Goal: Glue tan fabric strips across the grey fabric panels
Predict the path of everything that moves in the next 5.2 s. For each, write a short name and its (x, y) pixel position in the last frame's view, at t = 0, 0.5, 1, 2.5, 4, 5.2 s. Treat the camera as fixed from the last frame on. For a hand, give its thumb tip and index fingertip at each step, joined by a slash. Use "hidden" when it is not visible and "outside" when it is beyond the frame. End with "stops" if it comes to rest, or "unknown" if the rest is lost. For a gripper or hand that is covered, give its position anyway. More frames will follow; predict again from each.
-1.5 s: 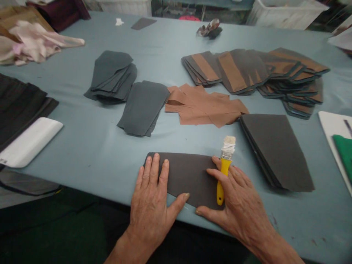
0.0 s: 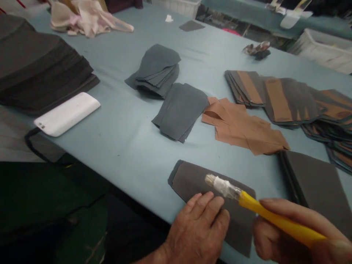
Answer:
yellow-handled glue brush: (280, 212) (252, 200) (253, 194) (225, 184) (231, 198) (235, 189)
left hand: (226, 228)/(228, 212) (228, 225)/(231, 205) (227, 225)/(230, 202) (227, 228)/(231, 202) (228, 231)/(232, 208) (228, 230)/(232, 202)

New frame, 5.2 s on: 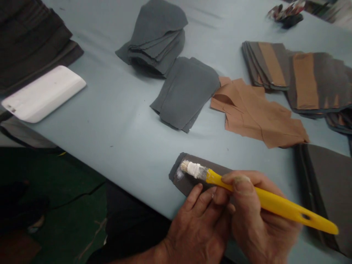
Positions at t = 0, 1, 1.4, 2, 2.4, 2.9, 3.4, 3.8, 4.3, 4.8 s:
yellow-handled glue brush: (253, 195) (248, 197) (241, 199) (321, 208) (337, 229) outside outside outside outside (347, 260)
left hand: (234, 230)/(239, 201) (234, 231)/(237, 204) (233, 229)/(240, 206) (230, 222)/(234, 206) (228, 221)/(235, 206) (226, 220)/(237, 207) (227, 220)/(236, 207) (228, 220)/(236, 207) (231, 220)/(239, 207) (228, 219)/(237, 208)
right hand: (231, 175)/(220, 188) (224, 179)/(216, 188) (223, 182)/(214, 199) (320, 188)/(285, 190) (350, 212)/(303, 210) outside outside outside outside/(332, 246) outside/(312, 235)

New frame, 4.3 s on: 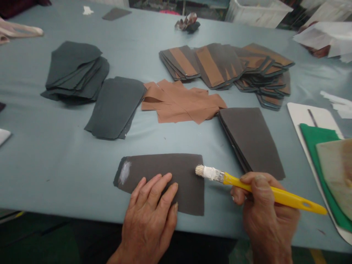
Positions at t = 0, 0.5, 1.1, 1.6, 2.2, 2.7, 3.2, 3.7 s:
yellow-handled glue brush: (257, 189) (249, 188) (254, 187) (254, 193) (261, 200) (262, 204) (268, 202) (275, 206)
right hand: (254, 174)/(240, 183) (247, 172)/(234, 181) (260, 174)/(247, 181) (256, 178)/(242, 191) (256, 181)/(242, 195) (252, 182)/(238, 194) (253, 179)/(240, 194) (267, 181)/(247, 194)

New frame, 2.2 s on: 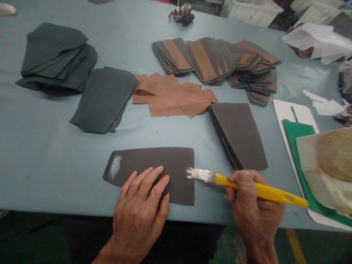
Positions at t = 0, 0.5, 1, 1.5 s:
yellow-handled glue brush: (244, 187) (245, 190) (249, 188) (254, 191)
right hand: (240, 169)/(227, 184) (236, 171)/(224, 183) (237, 168)/(226, 183) (248, 169)/(232, 182)

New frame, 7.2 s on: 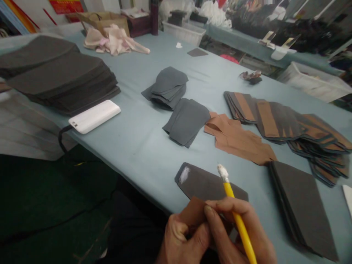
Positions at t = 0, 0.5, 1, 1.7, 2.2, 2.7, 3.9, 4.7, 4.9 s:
yellow-handled glue brush: (237, 214) (230, 197) (213, 176) (212, 172) (210, 170) stops
tan fabric strip: (199, 214) (202, 200) (195, 183) (195, 181) stops
left hand: (224, 227)/(225, 238) (214, 224)/(206, 242) (190, 206)/(194, 199) (187, 203)/(193, 201) (187, 203)/(192, 202) (188, 201)/(193, 198) (188, 193)/(192, 187) stops
right hand: (209, 207)/(214, 211) (208, 190)/(213, 194) (198, 177)/(201, 179) (197, 174)/(201, 176) (197, 174)/(199, 174) (196, 174)/(199, 175) stops

